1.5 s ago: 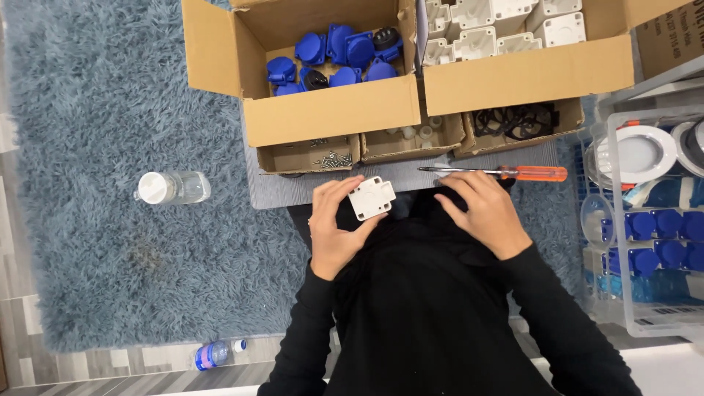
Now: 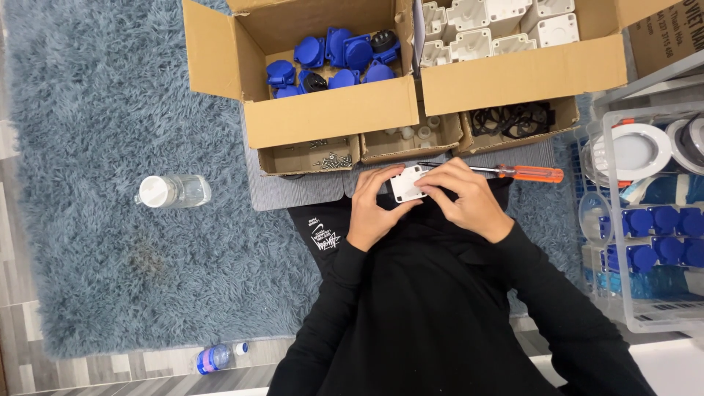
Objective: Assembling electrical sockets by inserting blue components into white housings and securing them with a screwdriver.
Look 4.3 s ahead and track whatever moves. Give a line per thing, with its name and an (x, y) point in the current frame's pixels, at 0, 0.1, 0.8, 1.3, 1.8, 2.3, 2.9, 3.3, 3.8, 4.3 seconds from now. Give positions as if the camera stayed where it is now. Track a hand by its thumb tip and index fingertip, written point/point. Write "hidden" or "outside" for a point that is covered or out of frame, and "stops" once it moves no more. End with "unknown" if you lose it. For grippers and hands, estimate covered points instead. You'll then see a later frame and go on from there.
white socket housing: (408, 184) (407, 183) (408, 183) (407, 179) (400, 198) (398, 200) (408, 193) (408, 191) (406, 192) (390, 196)
left hand: (420, 203)/(402, 169) (420, 202)/(402, 169) (418, 202)/(401, 168) (417, 201)/(398, 166) (412, 215)/(397, 177) (409, 219)/(394, 187) (417, 213)/(396, 177) (419, 208)/(396, 174) (418, 210)/(395, 176) (404, 219)/(369, 178)
right hand: (424, 185)/(418, 184) (422, 185)/(416, 184) (423, 185)/(417, 187) (421, 186)/(416, 188) (410, 199)/(405, 193) (410, 204)/(407, 193) (417, 184)/(416, 182) (406, 179)/(402, 178) (404, 181)/(400, 179) (391, 189)/(387, 189)

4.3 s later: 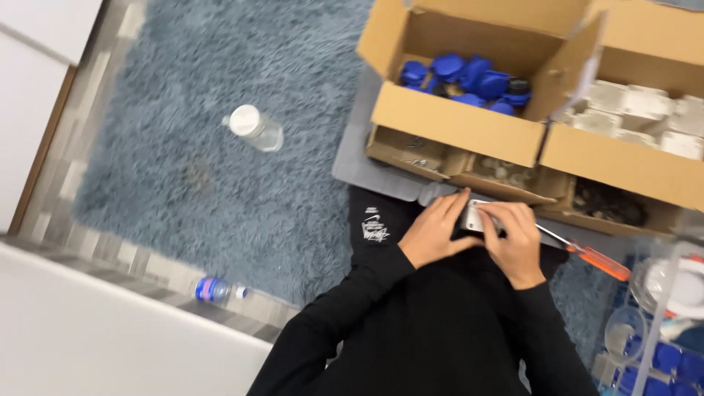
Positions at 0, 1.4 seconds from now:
white socket housing: (477, 216) (467, 233)
clear bottle with white lid: (255, 128) (294, 98)
left hand: (477, 243)/(467, 191) (315, 159)/(211, 84)
right hand: (482, 210)/(480, 208) (470, 227)/(472, 222)

